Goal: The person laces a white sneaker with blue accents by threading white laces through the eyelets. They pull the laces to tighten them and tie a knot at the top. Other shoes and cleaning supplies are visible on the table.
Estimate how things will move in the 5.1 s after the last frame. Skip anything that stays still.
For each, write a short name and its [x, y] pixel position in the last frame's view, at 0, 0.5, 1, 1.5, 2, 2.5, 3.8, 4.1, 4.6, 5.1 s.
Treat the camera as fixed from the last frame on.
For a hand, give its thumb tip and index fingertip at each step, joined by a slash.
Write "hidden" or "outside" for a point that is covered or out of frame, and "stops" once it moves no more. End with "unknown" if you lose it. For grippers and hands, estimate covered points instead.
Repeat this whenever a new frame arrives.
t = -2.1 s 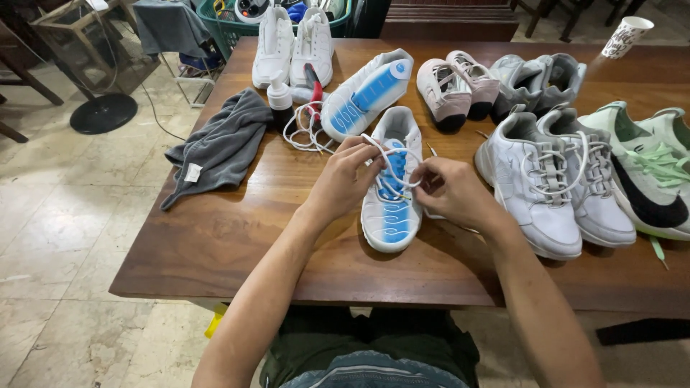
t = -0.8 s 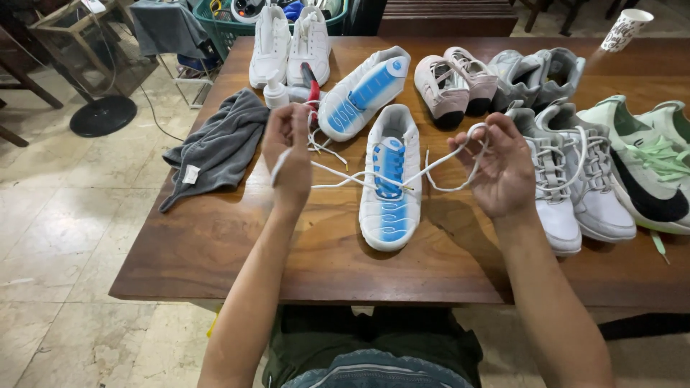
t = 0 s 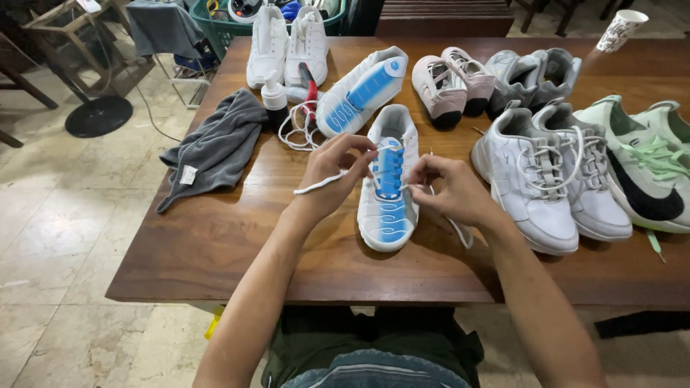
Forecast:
white shoelace: [382, 177] [404, 186] [404, 191] [400, 191] [420, 164] [415, 160] [395, 158] [404, 156] stops
left hand: [373, 154]/[376, 146] [394, 167]/[401, 156] [421, 141]/[430, 127] [485, 106]/[481, 81] [416, 182]/[412, 152] [411, 174]/[410, 167] [401, 162]/[402, 160] [405, 164]/[405, 161] [414, 162]/[410, 161] [418, 161]/[411, 164]
right hand: [406, 193]/[409, 184] [400, 186]/[392, 170] [390, 187]/[399, 186] [375, 187]/[376, 173] [413, 153]/[414, 149] [430, 142]/[434, 134] [395, 169]/[397, 165] [397, 165]/[398, 162] [396, 175]/[400, 174] [392, 174]/[397, 174]

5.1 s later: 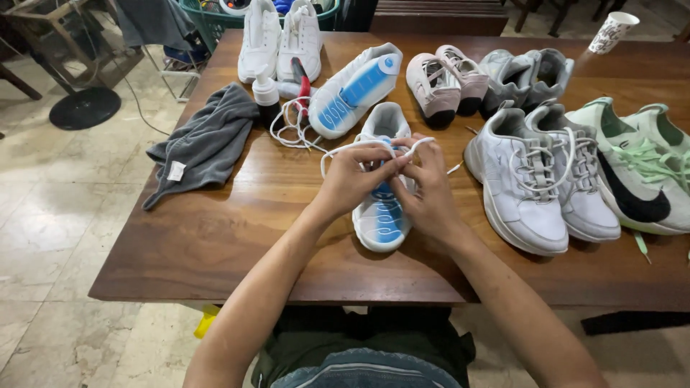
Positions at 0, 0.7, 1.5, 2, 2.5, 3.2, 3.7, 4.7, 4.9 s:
white shoelace: [401, 154] [391, 155] [386, 160] [377, 152] [386, 149] [387, 156] [384, 159] [390, 153] [382, 160]
left hand: [411, 161]/[404, 164] [401, 149]/[396, 167] [398, 141]/[399, 152] [367, 118]/[373, 121] [401, 157]/[398, 172] [398, 142]/[389, 165] [393, 134]/[388, 152] [406, 151]/[404, 165] [392, 126]/[387, 148]
right hand: [385, 174]/[390, 174] [384, 178]/[385, 180] [377, 186]/[374, 181] [377, 182]/[376, 187] [394, 165]/[384, 181] [385, 175]/[384, 192] [382, 181]/[383, 192] [388, 167]/[383, 191] [376, 185]/[378, 203]

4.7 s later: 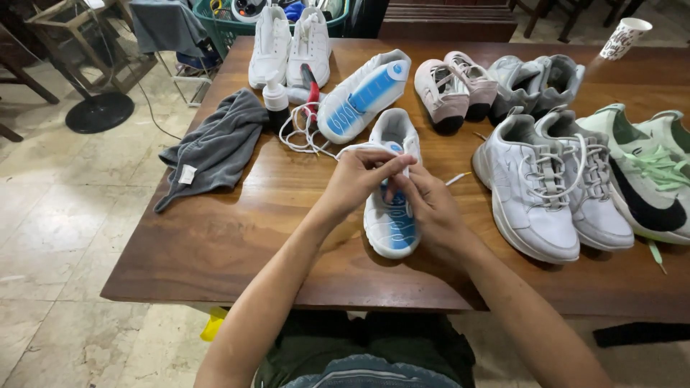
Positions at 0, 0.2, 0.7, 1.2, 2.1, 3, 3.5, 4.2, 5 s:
white shoelace: [397, 162] [389, 168] [362, 170] [398, 164] [356, 190] [426, 195] [404, 178] [403, 189] [404, 198]
left hand: [413, 160]/[411, 174] [399, 135]/[394, 156] [334, 105]/[345, 109] [411, 157]/[406, 166] [357, 123]/[363, 132] [310, 106]/[301, 82] [385, 172]/[387, 169] [386, 171]/[380, 156] [385, 180]/[385, 170]
right hand: [395, 175]/[390, 198] [383, 193]/[385, 211] [372, 215]/[379, 223] [392, 182]/[387, 190] [352, 257]/[371, 252] [517, 133]/[489, 135] [408, 202]/[410, 189] [441, 167]/[447, 138] [405, 205]/[407, 187]

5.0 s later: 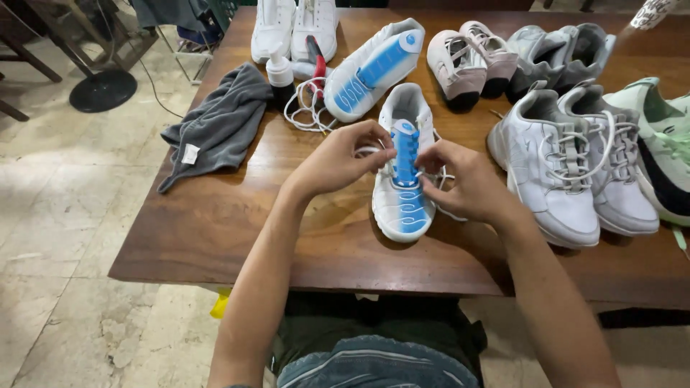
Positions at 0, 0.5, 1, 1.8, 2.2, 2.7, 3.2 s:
white shoelace: [416, 177] [416, 154] [412, 153] [407, 156] [410, 152] [420, 154] [419, 155]
left hand: [397, 157]/[397, 146] [418, 150]/[419, 133] [412, 142]/[411, 127] [377, 110]/[378, 100] [384, 115]/[387, 105] [406, 136]/[407, 123] [407, 132]/[408, 116]
right hand: [417, 184]/[419, 165] [414, 169]/[416, 163] [415, 151]/[412, 153] [420, 181]/[417, 168] [422, 176]/[420, 159] [440, 142]/[435, 139] [450, 140]/[448, 126]

